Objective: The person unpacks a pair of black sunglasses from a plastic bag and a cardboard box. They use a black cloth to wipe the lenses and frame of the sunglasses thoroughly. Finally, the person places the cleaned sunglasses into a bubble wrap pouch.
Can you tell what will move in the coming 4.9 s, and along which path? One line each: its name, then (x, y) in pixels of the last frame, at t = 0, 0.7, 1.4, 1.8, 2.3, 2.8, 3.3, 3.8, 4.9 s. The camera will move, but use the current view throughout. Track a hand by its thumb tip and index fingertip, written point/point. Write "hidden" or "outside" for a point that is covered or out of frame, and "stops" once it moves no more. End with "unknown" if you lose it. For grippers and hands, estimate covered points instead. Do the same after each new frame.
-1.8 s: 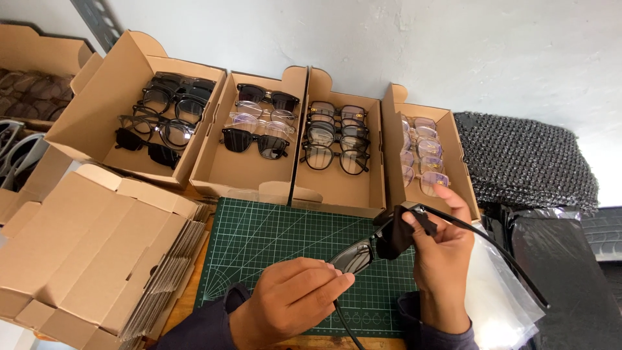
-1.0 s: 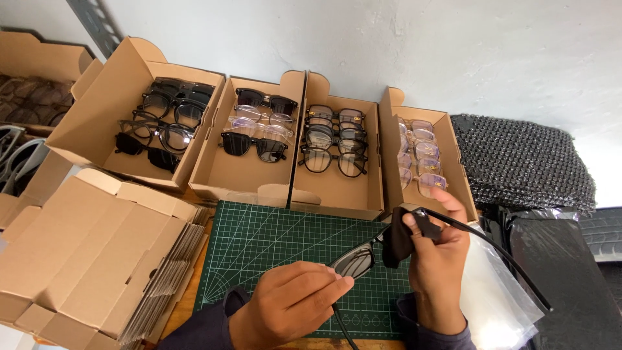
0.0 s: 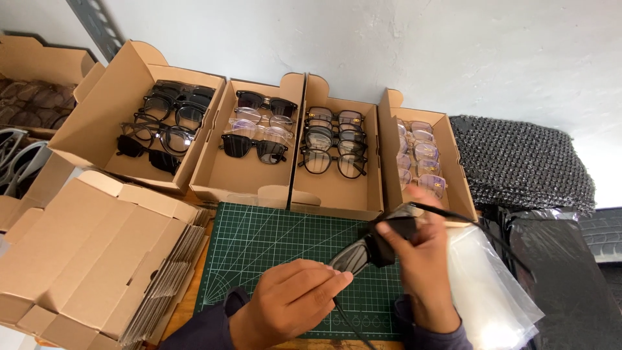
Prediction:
black cleaning cloth: (390, 239) (400, 232) (406, 232) (409, 233) (406, 232) (395, 237) (383, 239) (395, 236) (394, 236)
right hand: (383, 224)/(412, 190) (393, 219)/(424, 189) (398, 219)/(430, 191) (399, 220)/(432, 191) (399, 218)/(433, 189) (382, 226)/(413, 191) (374, 230)/(397, 189) (382, 226)/(409, 190) (381, 230)/(411, 189)

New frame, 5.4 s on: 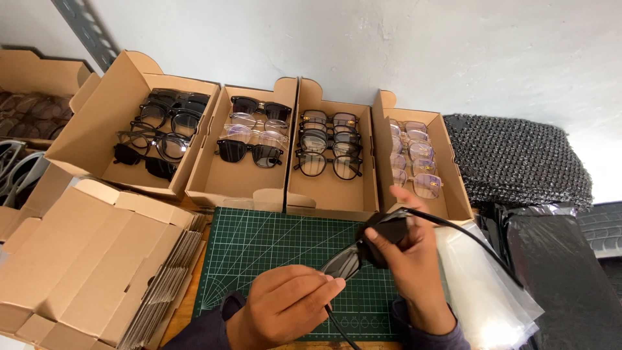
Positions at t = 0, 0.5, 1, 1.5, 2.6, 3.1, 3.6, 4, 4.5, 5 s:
black cleaning cloth: (383, 237) (385, 237) (391, 233) (400, 230) (385, 235) (384, 234) (382, 238) (383, 235) (395, 230) (403, 227)
left hand: (326, 284)/(340, 284) (326, 288)/(341, 287) (329, 297)/(343, 293) (332, 298)/(345, 294) (335, 300)/(346, 295) (336, 300)/(347, 295) (341, 303)/(350, 298) (350, 309)/(357, 302) (347, 303)/(354, 298) (347, 301)/(354, 298)
right hand: (370, 230)/(398, 190) (370, 231)/(398, 191) (378, 227)/(407, 194) (388, 221)/(416, 193) (367, 238)/(395, 187) (373, 231)/(396, 186) (370, 236)/(394, 186) (373, 235)/(397, 187) (387, 225)/(415, 187) (400, 216)/(422, 186)

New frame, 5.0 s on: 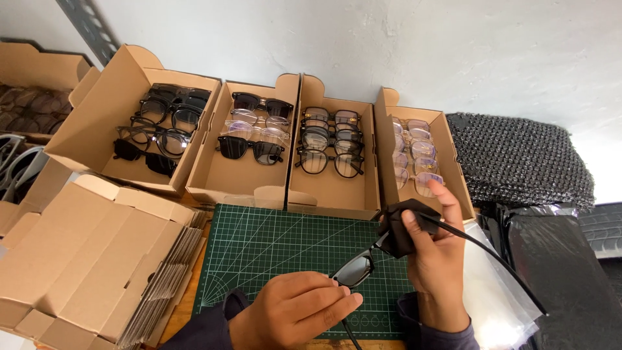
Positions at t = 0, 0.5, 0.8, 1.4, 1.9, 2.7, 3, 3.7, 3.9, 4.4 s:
black sunglasses: (376, 245) (372, 239) (371, 239) (366, 234) (370, 237) (373, 238) (372, 241) (369, 241) (369, 240) (350, 214)
black cleaning cloth: (405, 227) (399, 230) (398, 233) (392, 231) (391, 224) (390, 220) (386, 232) (387, 238) (386, 238) (418, 227)
left hand: (348, 301)/(356, 298) (344, 290)/(350, 283) (345, 289)/(347, 283) (343, 290)/(348, 282) (345, 299)/(354, 289) (347, 295)/(356, 291) (347, 292)/(353, 289) (344, 298)/(352, 292) (343, 296)/(352, 290) (333, 278)/(335, 268)
right hand: (402, 216)/(424, 185) (387, 225)/(425, 177) (381, 227)/(420, 188) (402, 233)/(411, 182) (392, 223)/(427, 182) (396, 221)/(408, 188) (388, 236)/(389, 192) (387, 244)/(393, 202) (385, 236)/(397, 200) (418, 234)/(441, 226)

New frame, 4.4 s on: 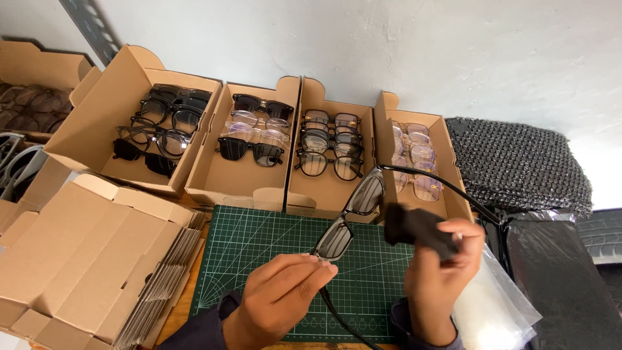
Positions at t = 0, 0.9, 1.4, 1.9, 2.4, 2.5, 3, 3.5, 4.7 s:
black sunglasses: (350, 216) (353, 221) (352, 219) (358, 225) (358, 225) (357, 226) (360, 225) stops
black cleaning cloth: (418, 229) (364, 252) (354, 250) (354, 249) (355, 251) (355, 251) (353, 248) (348, 250) (352, 242)
left hand: (333, 279)/(334, 269) (338, 296)/(345, 282) (339, 290)/(344, 279) (346, 301)/(351, 290) (346, 293)/(354, 285) (347, 297)/(354, 288) (344, 291)/(350, 284) (343, 295)/(349, 288) (341, 307)/(347, 291)
right hand: (418, 236)/(441, 229) (361, 253)/(361, 246) (371, 279)/(355, 242) (358, 246)/(369, 245) (359, 245)/(370, 243) (358, 245)/(369, 242) (357, 245)/(376, 236) (350, 254)/(368, 219) (345, 253)/(362, 218)

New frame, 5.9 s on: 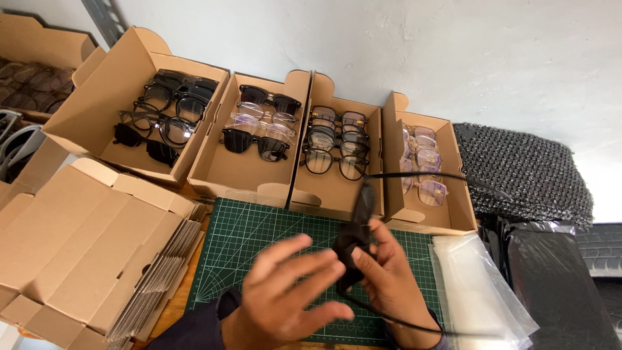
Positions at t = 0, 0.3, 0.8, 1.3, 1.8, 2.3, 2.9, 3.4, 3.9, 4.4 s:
black sunglasses: (358, 232) (330, 263) (333, 237) (334, 250) (337, 279) (298, 271) (347, 250) (340, 244) (334, 271) (321, 248)
black cleaning cloth: (351, 255) (334, 281) (371, 234) (402, 230) (441, 221) (391, 260) (410, 214) (375, 234) (385, 251) (381, 259)
left hand: (352, 315)/(337, 266) (299, 255)/(300, 216) (280, 232)/(267, 200) (281, 227)/(275, 195) (292, 240)/(297, 218) (258, 221)/(258, 197) (292, 240)/(292, 201) (277, 243)/(281, 222) (271, 285)/(265, 252) (250, 248)/(256, 226)
right hand: (353, 252)/(351, 226) (341, 272)/(322, 267) (394, 230)/(372, 211) (409, 250)/(394, 206) (444, 242)/(438, 193) (367, 293)/(394, 203) (421, 232)/(411, 212) (377, 242)/(379, 228) (383, 237)/(382, 244) (403, 240)/(380, 239)

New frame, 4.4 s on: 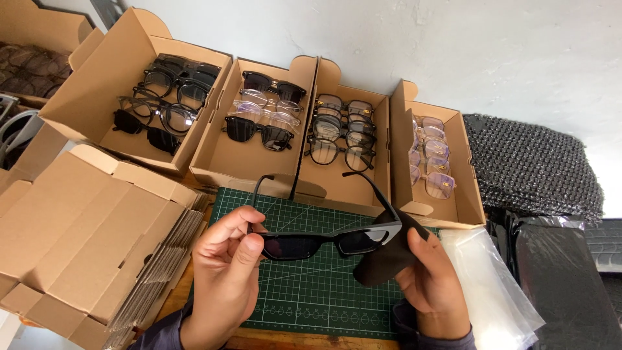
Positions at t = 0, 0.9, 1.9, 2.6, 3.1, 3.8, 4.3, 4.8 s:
black sunglasses: (329, 240) (381, 252) (379, 251) (373, 248) (367, 249) (374, 245) (356, 214) (354, 214)
black cleaning cloth: (389, 252) (413, 238) (405, 242) (396, 230) (391, 230) (392, 234) (373, 236) (358, 250)
left hand: (255, 240)/(262, 217) (336, 295)/(332, 282) (340, 296)/(334, 288) (337, 292)/(326, 284) (336, 293)/(324, 285) (337, 284)/(327, 271) (334, 273)/(321, 261) (336, 276)/(330, 258)
right hand: (412, 233)/(388, 231) (425, 229)/(441, 245) (417, 229)/(427, 224) (388, 240)/(415, 220) (390, 236)/(411, 219) (393, 229)/(415, 207) (401, 220)/(378, 230) (395, 247)/(359, 242)

